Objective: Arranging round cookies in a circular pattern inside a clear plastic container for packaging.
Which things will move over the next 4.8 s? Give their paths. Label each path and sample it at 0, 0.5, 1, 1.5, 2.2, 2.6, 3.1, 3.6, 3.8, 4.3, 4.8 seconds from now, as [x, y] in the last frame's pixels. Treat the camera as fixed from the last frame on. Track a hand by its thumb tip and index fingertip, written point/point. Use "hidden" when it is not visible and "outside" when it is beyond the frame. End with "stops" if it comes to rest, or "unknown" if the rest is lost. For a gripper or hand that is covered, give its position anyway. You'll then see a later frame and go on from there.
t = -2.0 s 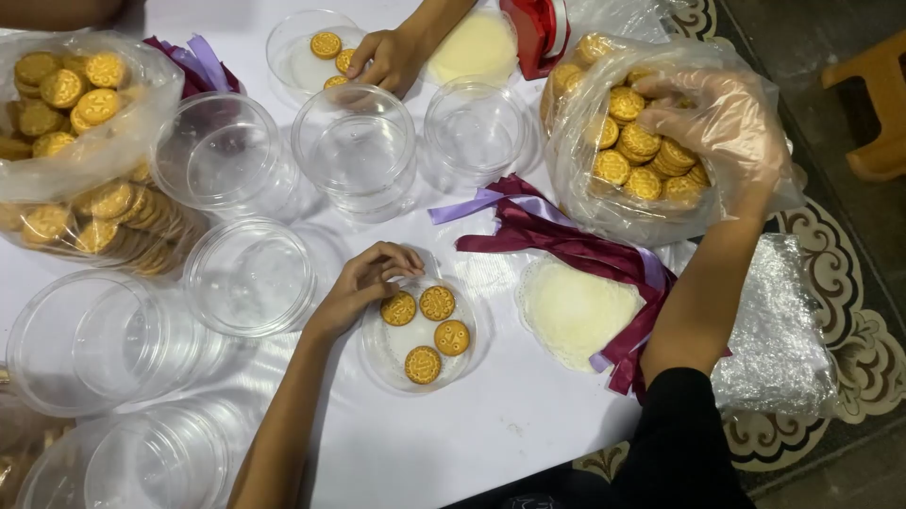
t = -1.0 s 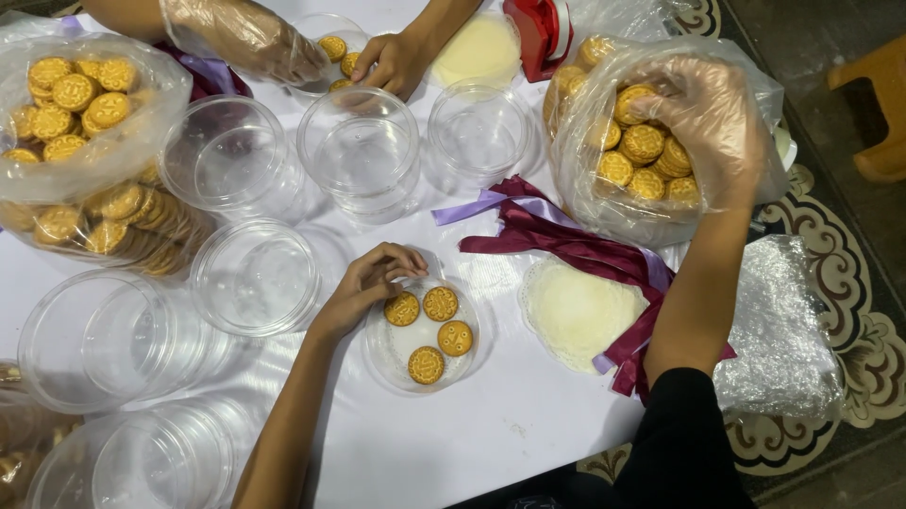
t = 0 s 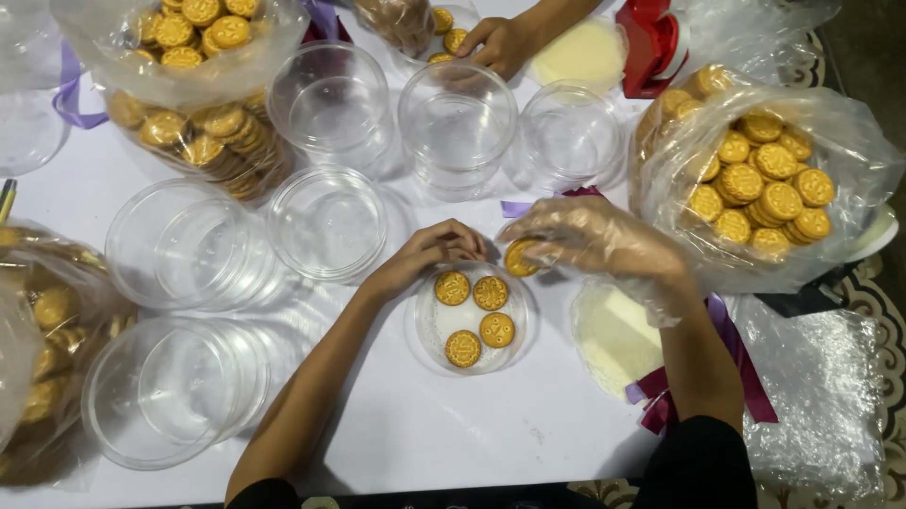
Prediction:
round golden cookie: [522, 257] [448, 309] [437, 315] stops
left hand: [459, 258]/[477, 248] [447, 247]/[475, 248] stops
right hand: [526, 251]/[509, 238] [443, 309]/[431, 285] [438, 319]/[430, 300] [434, 320]/[430, 299] [448, 319]/[451, 304] [449, 319]/[453, 300] [428, 328]/[437, 305] [432, 333]/[444, 306] [436, 331]/[450, 305] [441, 332]/[454, 310] [445, 335]/[458, 318]

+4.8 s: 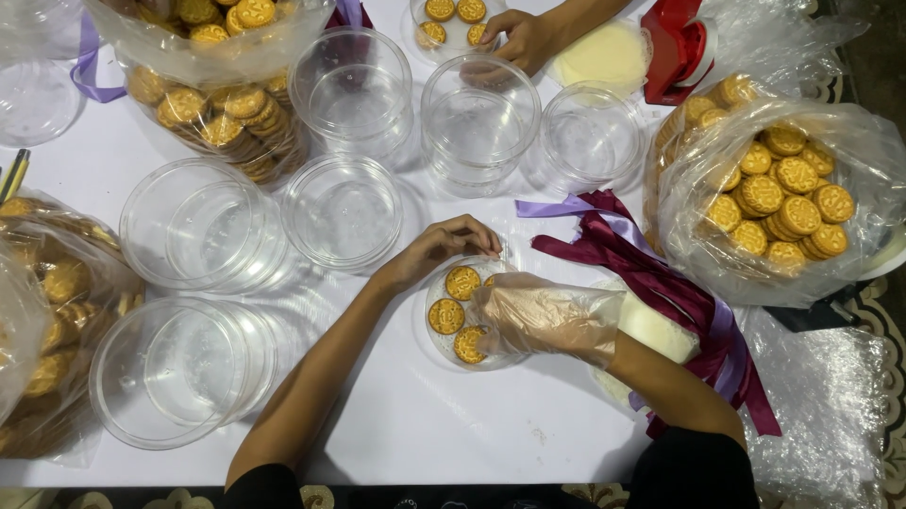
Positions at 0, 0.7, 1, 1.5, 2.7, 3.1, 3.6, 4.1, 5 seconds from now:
round golden cookie: [760, 194] [760, 194] [760, 194] [760, 194] [774, 194] [788, 193] [598, 248] [495, 288] [482, 285]
left hand: [461, 242]/[490, 244] [470, 255]/[490, 244] [477, 265]/[491, 247] [490, 264]/[498, 252] [487, 267]/[501, 254] [486, 268]/[501, 254] [482, 260]/[496, 247] [463, 239]/[489, 243] [466, 240]/[489, 245]
right hand: [457, 332]/[471, 315] [518, 267]/[526, 259] [623, 198]/[596, 213] [763, 174]/[766, 167] [754, 219]/[788, 182] [788, 184]/[789, 168] [598, 240]/[584, 221] [489, 285]/[486, 257] [491, 304]/[488, 288]

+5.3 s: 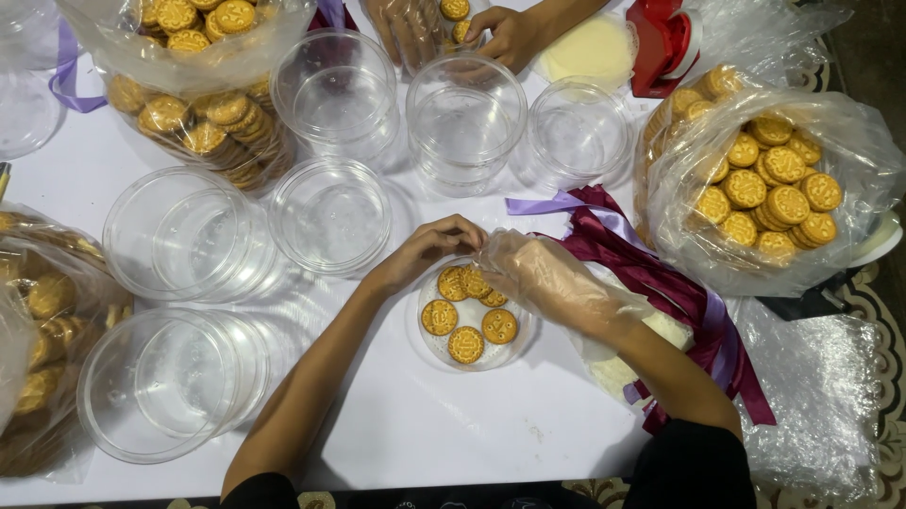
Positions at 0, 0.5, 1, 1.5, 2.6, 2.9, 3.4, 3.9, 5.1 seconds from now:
left hand: [456, 239]/[479, 243] [458, 276]/[488, 254] stops
right hand: [486, 306]/[484, 291] [498, 319]/[497, 306] [497, 313]/[498, 303] [498, 311]/[502, 303] [511, 312]/[519, 307] [513, 309]/[522, 304] [521, 303]/[532, 299] stops

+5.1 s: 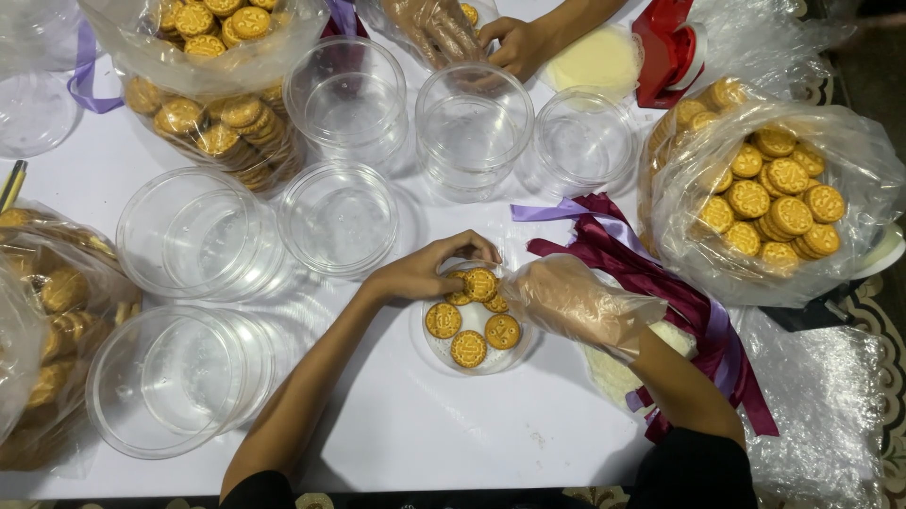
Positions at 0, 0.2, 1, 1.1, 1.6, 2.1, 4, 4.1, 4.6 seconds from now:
round golden cookie: hidden hidden hidden hidden hidden hidden [602, 242] [566, 260] [502, 309]
left hand: [460, 285]/[492, 261] [460, 285]/[492, 261] [465, 269]/[490, 261] [469, 269]/[491, 261] [485, 271]/[499, 267] [491, 271]/[504, 268] [484, 266]/[490, 262] stops
right hand: [523, 310]/[536, 308] [514, 311]/[528, 309] [683, 207]/[682, 192] [719, 188]/[729, 178] [832, 171]/[831, 155] [817, 176]/[827, 154] [633, 245]/[604, 214] [588, 265]/[569, 236] [508, 297]/[501, 290]

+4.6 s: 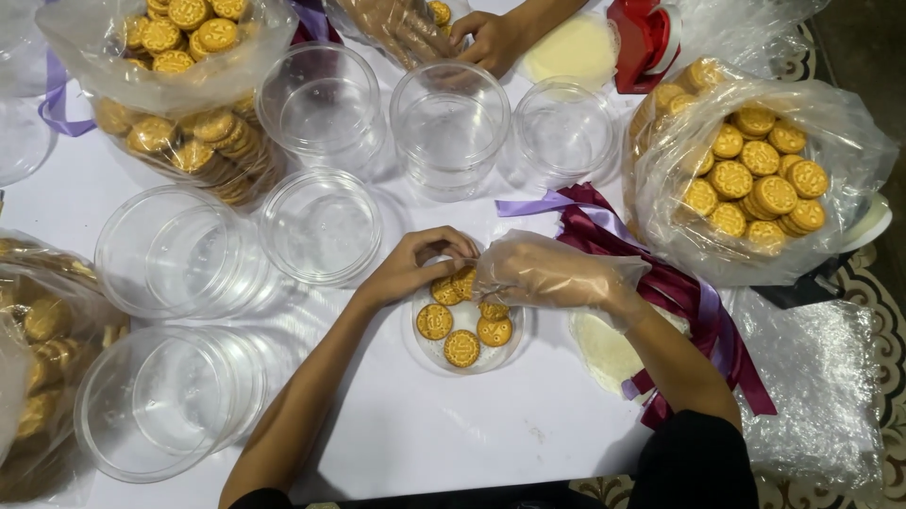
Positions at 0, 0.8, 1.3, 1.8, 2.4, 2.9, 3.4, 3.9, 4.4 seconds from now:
right hand: [497, 292]/[490, 285] [498, 306]/[489, 294] [498, 318]/[486, 301] [475, 316]/[462, 295] [489, 300]/[472, 273] [801, 166]/[736, 147] [780, 144]/[782, 137] [806, 133]/[795, 103] [764, 114]/[784, 102]

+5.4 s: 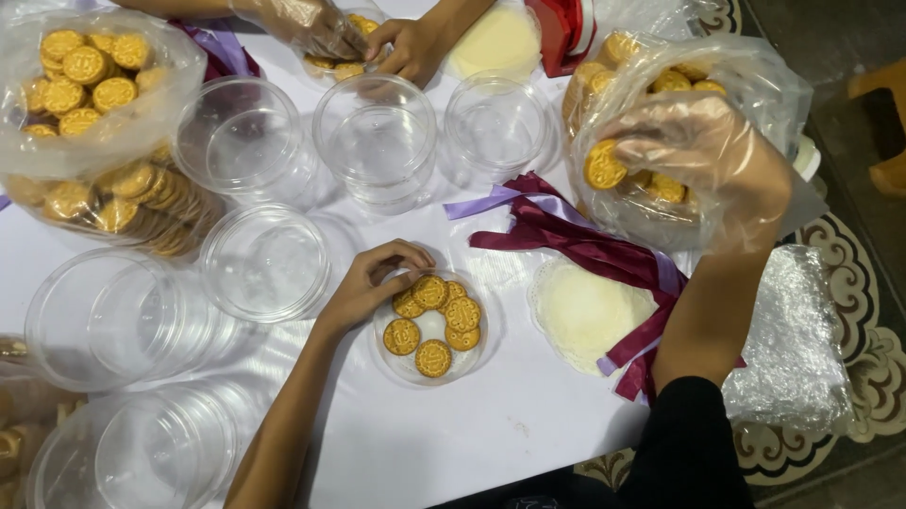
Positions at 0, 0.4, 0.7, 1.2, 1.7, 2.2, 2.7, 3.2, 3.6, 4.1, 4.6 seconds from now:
round golden cookie: [606, 164] [473, 274] [428, 314] [435, 339] [445, 355] stops
right hand: [643, 164]/[614, 134] [478, 277]/[437, 244] [428, 321]/[396, 299] [423, 337]/[416, 325] [422, 351]/[437, 348] [428, 348]/[428, 345] [456, 310]/[449, 305] [441, 307]/[429, 296] [443, 290]/[432, 272] [661, 160]/[615, 146] [672, 121]/[675, 112]

